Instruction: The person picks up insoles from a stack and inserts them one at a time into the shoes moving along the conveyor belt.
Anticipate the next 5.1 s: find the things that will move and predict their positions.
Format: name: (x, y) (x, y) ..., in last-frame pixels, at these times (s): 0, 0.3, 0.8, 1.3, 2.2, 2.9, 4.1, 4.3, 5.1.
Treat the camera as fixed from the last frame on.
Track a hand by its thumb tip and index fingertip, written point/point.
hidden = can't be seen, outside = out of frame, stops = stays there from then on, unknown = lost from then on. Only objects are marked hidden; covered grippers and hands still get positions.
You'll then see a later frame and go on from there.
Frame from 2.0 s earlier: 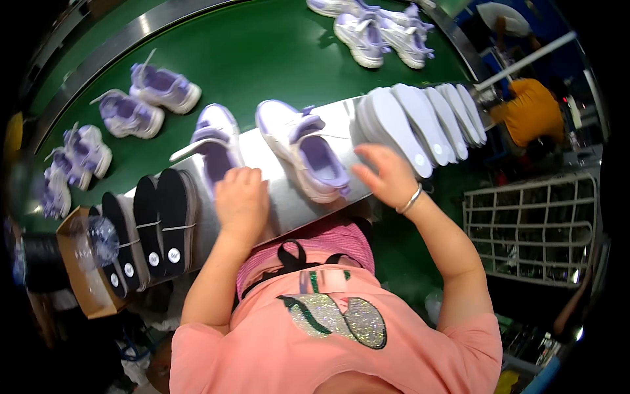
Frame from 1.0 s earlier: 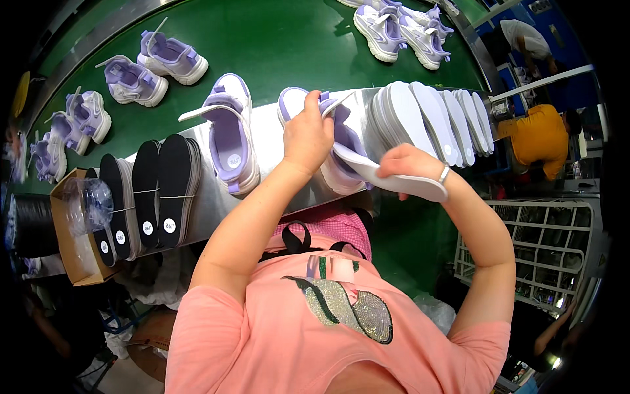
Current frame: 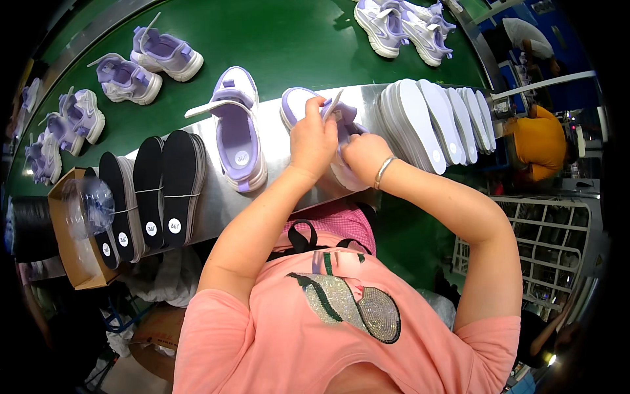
white and purple sneaker: (238, 130) (238, 130) (238, 130) (238, 130) (238, 130) (247, 114) (204, 48) stops
white and purple sneaker: (327, 136) (331, 137) (332, 137) (335, 137) (336, 140) (341, 137) (250, 38) stops
white and purple sneaker: (380, 28) (380, 28) (380, 28) (380, 28) (380, 28) (380, 28) (367, 23) (356, 19) (334, 12)
white and purple sneaker: outside outside outside outside outside outside outside outside (365, 10)
pale lavender insole: (345, 144) (347, 145) (350, 146) (353, 147) (352, 149) (358, 149) (261, 31) stops
left hand: (331, 119)/(322, 103) (333, 117)/(324, 102) (334, 116)/(325, 101) (333, 114)/(324, 99) (331, 111)/(324, 105) (287, 142)/(254, 139) (292, 139)/(287, 120) (293, 136)/(287, 121) (298, 137)/(295, 124)
right hand: (342, 157)/(346, 152) (348, 160)/(353, 160) (353, 163)/(350, 161) (373, 175)/(370, 169) (365, 185)/(365, 179) (365, 185)/(366, 177) (380, 54)/(385, 41) (375, 44)/(375, 35) (353, 35)/(358, 27)

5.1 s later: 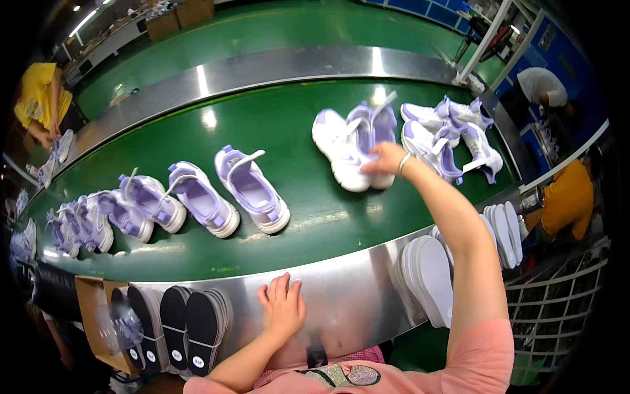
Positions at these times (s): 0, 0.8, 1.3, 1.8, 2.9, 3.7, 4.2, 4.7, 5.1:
white and purple sneaker: (341, 150) (319, 292) (331, 309) (329, 306) (335, 315) (342, 309) (343, 308) (334, 313) (342, 308)
white and purple sneaker: (377, 136) (382, 322) stops
pale lavender insole: hidden (445, 354) (445, 354) (441, 270) (360, 335) hidden hidden (348, 330) (351, 328)
left hand: (300, 298)/(298, 286) (322, 307)/(298, 280) (335, 297)/(315, 270) (327, 280)/(321, 271) (337, 300)/(333, 285) (343, 299)/(338, 281) (343, 297)/(340, 281) (333, 313)/(325, 297) (343, 304)/(339, 288)

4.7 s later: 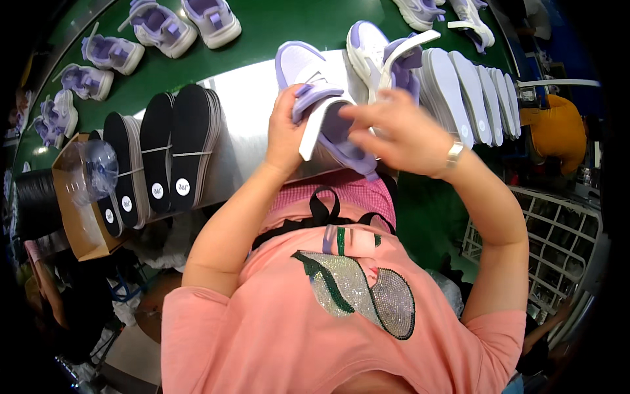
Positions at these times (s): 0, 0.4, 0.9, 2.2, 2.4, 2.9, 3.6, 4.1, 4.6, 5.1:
white and purple sneaker: (321, 108) (331, 103) (334, 104) (288, 79) stops
white and purple sneaker: (384, 69) (384, 69) (384, 69) (374, 98) (374, 98) (369, 98) (364, 95) stops
pale lavender insole: (340, 133) (343, 130) (348, 126) (294, 93) stops
pale lavender insole: hidden (474, 99) (474, 99) (474, 97) (469, 96) (484, 94) (404, 119) (380, 102) (382, 106) (385, 109)
left hand: (321, 111)/(310, 91) (332, 100)/(326, 80) (333, 87)/(332, 77) (368, 73)/(363, 67) (367, 75)/(362, 65) (365, 72)/(355, 63) stops
right hand: (360, 140)/(350, 122) (369, 164)/(367, 154) (344, 164)/(344, 141) (475, 102)/(483, 96) (464, 104)/(474, 98) (489, 91)/(484, 102) (427, 146)/(432, 141) (382, 123)/(387, 120) (374, 121)/(376, 117) (404, 140)/(400, 136)

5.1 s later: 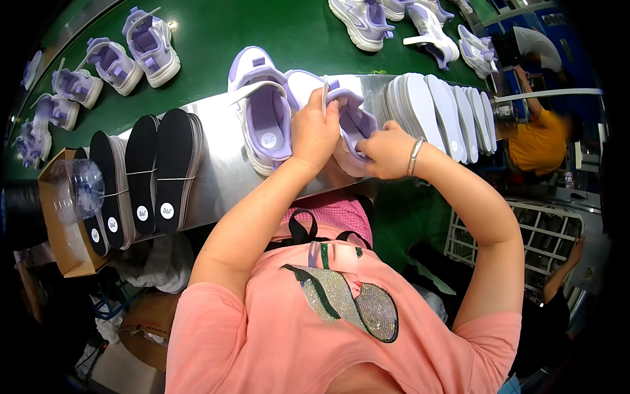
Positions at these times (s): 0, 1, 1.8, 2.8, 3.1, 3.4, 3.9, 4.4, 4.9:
white and purple sneaker: (261, 110) (261, 110) (227, 81) (200, 23) stops
white and purple sneaker: (335, 122) (332, 127) (283, 92) (248, 22) stops
white and purple sneaker: (358, 22) (358, 22) (358, 22) (345, 1) outside (333, 41) (340, 107) (342, 108) (353, 118)
white and purple sneaker: (384, 7) (384, 7) (384, 7) outside outside (382, 28) (409, 105) stops
pale lavender insole: (354, 135) (349, 142) (279, 108) (256, 20) (256, 20) (256, 20) hidden hidden hidden
pale lavender insole: hidden hidden hidden hidden hidden (446, 112) (446, 112) (435, 111) (414, 149)
left hand: (337, 102)/(326, 91) (333, 101)/(325, 91) (260, 87)/(244, 46) (300, 138)/(297, 119) (301, 137)/(300, 118) (306, 117)/(293, 101) (332, 108)/(315, 82) (338, 88)/(331, 80) (350, 105)/(343, 93)
right hand: (374, 163)/(370, 159) (367, 179)/(364, 173) (313, 160)/(312, 133) (379, 24)/(382, 12) (361, 24)/(364, 15) (356, 67)/(359, 59) (409, 134)/(410, 123) (425, 123)/(436, 120) (407, 164)/(410, 163)

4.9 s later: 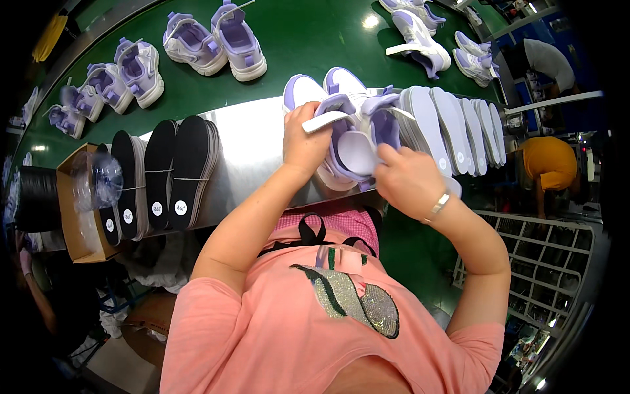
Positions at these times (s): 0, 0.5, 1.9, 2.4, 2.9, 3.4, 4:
white and purple sneaker: (327, 133) (323, 134) (336, 133) (330, 132) (341, 135) (336, 130) (302, 108)
white and purple sneaker: (368, 116) (368, 116) (368, 116) (368, 116) (368, 116) (368, 116) (384, 122)
pale lavender insole: (384, 163) (358, 156) hidden hidden hidden (347, 140) (308, 118)
left hand: (330, 119)/(324, 107) (329, 129)/(322, 106) (332, 133)/(330, 115) (324, 144)/(320, 123) (339, 137)/(336, 118) (330, 112)/(333, 107) (315, 157)/(321, 145)
right hand: (385, 178)/(389, 176) (374, 180)/(384, 169) (351, 169)/(345, 164) (354, 170)/(354, 160) (358, 190)/(358, 185) (340, 186)/(336, 163) (377, 179)/(383, 169)

